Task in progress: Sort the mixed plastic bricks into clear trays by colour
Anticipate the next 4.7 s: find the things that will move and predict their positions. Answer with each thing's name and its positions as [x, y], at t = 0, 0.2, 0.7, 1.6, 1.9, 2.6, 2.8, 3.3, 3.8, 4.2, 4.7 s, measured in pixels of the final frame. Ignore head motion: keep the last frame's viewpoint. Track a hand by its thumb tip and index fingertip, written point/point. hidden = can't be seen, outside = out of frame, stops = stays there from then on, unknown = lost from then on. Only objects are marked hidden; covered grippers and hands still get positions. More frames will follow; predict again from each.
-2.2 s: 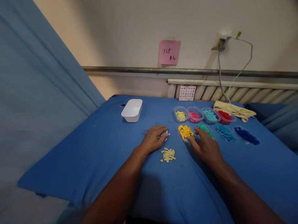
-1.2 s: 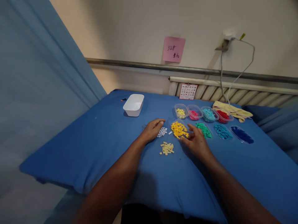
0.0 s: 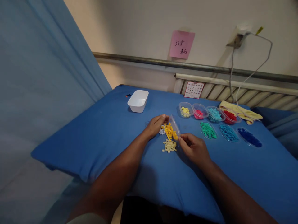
clear plastic lid: [174, 128] [172, 128] [169, 129] [189, 127] stops
clear plastic lid: [209, 130] [209, 130] [209, 130] [209, 130] [207, 129] [186, 130] [174, 129] [168, 127] [183, 127] [206, 128] [204, 127]
pile of mixed plastic bricks: [169, 144] [169, 144] [169, 144] [169, 134] [171, 137] [165, 139] [165, 139] [165, 139] [165, 139] [171, 137] [170, 137]
left hand: [167, 115]/[172, 119] [168, 116]/[170, 121] [161, 113]/[164, 119] [183, 155]/[185, 138] [168, 135]/[177, 130] [158, 124]/[163, 118] [159, 122]/[163, 116] [160, 123]/[164, 118] [162, 125]/[166, 121] [180, 148]/[179, 133] [163, 127]/[168, 122]
right hand: [179, 139]/[178, 139] [177, 142]/[176, 143] [178, 144]/[175, 144] [207, 129]/[210, 131] [202, 133]/[213, 131] [189, 138]/[193, 124] [180, 138]/[178, 124] [180, 136]/[171, 124] [189, 135]/[187, 121] [203, 133]/[213, 127] [205, 131]/[213, 127]

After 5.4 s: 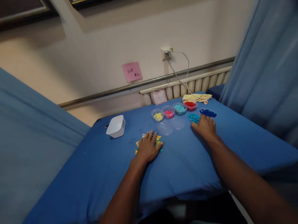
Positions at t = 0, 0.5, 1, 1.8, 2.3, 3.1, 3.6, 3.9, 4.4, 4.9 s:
clear plastic lid: [194, 118] [175, 128] [145, 138] [193, 119] stops
clear plastic lid: [208, 113] [208, 113] [208, 113] [208, 113] [206, 113] [189, 127] [145, 144] [140, 140] [146, 131] [207, 115]
pile of mixed plastic bricks: [150, 142] [150, 147] [147, 152] [150, 147] [150, 145] [150, 149] [141, 159] [141, 159] [141, 159] [148, 152]
left hand: [161, 142]/[156, 134] [143, 146]/[140, 140] [138, 139]/[142, 137] [156, 150]/[153, 138] [153, 153]/[149, 141] [143, 139]/[142, 134] [136, 145]/[137, 138] [137, 144]/[141, 140] [142, 145]/[141, 138] [148, 136]/[142, 132]
right hand: [194, 123]/[202, 118] [179, 134]/[177, 123] [151, 139]/[146, 136] [195, 124]/[201, 115] [204, 117]/[210, 113] [191, 133]/[191, 119] [155, 148]/[143, 138] [149, 138]/[139, 136] [151, 132]/[141, 130] [205, 119]/[212, 112]

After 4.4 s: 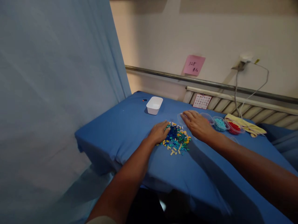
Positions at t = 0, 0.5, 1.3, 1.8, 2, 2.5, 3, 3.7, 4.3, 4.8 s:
clear plastic lid: [184, 119] [250, 143] stops
clear plastic tub: [194, 115] [194, 115] [194, 115] [194, 115] [194, 115] [194, 115] [186, 120] [176, 133] [189, 115] [190, 114]
pile of mixed plastic bricks: [176, 139] [179, 137] [181, 136] [182, 135] [184, 134] [180, 134] [175, 139] [175, 139] [179, 137] [180, 137]
left hand: [170, 129]/[170, 123] [179, 125]/[172, 119] [171, 126]/[168, 119] [183, 137]/[180, 128] [184, 134]/[183, 127] [170, 128]/[167, 123] [164, 124]/[164, 122] [163, 123]/[165, 124] [172, 136]/[175, 133] [169, 133]/[172, 129]
right hand: [188, 123]/[180, 116] [245, 146]/[256, 144] [225, 145]/[220, 141] [223, 142]/[220, 137] [222, 131]/[220, 126] [206, 123]/[203, 120] [191, 119]/[189, 120] [183, 135]/[182, 139] [192, 118]/[190, 117] [209, 123]/[207, 124]

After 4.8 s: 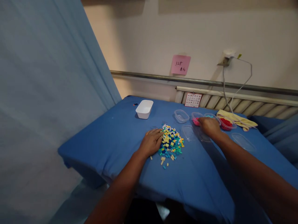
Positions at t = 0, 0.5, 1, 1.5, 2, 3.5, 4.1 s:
clear plastic lid: [243, 141] [243, 141] [243, 141] [243, 141] [243, 141] [243, 141] [241, 135]
clear plastic tub: [197, 119] [174, 134] [169, 137] [193, 123] [195, 115] [198, 115] [198, 115]
pile of mixed plastic bricks: [170, 142] [167, 148] [167, 148] [172, 143] [171, 140] [176, 143] [176, 142]
left hand: [161, 138]/[165, 134] [156, 134]/[159, 128] [156, 133]/[160, 129] [167, 142]/[171, 138] [165, 141]/[165, 145] [169, 137]/[166, 129] [170, 131]/[166, 124]
right hand: [201, 122]/[200, 123] [182, 137]/[178, 135] [176, 140]/[177, 141] [200, 126]/[199, 125] [197, 119]/[195, 116] [195, 138]/[197, 134] [232, 137]/[237, 140]

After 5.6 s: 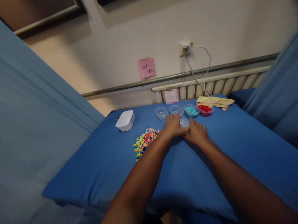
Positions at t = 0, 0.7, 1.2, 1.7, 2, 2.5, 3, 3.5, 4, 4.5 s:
clear plastic lid: [184, 123] [188, 125] [188, 126] [118, 143] [117, 145] stops
pile of mixed plastic bricks: [146, 142] [146, 142] [146, 142] [146, 142] [146, 142] [150, 151] [151, 149] [146, 151] [146, 147] [143, 151]
left hand: [188, 130]/[177, 115] [192, 130]/[183, 118] [189, 127]/[182, 119] [117, 143]/[118, 137] [114, 146]/[110, 140] [158, 141]/[153, 132] [157, 153]/[157, 148] [155, 165]/[146, 145] [155, 137]/[156, 128] [149, 129]/[155, 132]
right hand: [183, 132]/[192, 120] [190, 132]/[188, 128] [190, 123]/[189, 120] [177, 135]/[178, 130] [177, 137]/[177, 133] [178, 137]/[177, 135] [178, 138]/[177, 136] [162, 161]/[156, 147] [159, 138]/[156, 134] [151, 133]/[149, 132]

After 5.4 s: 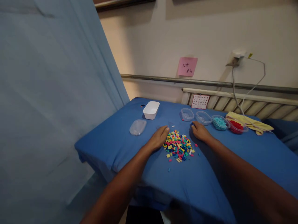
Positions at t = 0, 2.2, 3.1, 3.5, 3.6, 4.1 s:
left hand: [168, 128]/[169, 129] [180, 146]/[180, 138] [171, 142]/[179, 130] [165, 150]/[170, 140] [162, 154]/[165, 142] [174, 142]/[176, 139]
right hand: [190, 126]/[188, 124] [182, 146]/[177, 140] [181, 140]/[171, 128] [188, 151]/[181, 137] [187, 158]/[184, 142] [182, 145]/[179, 139]

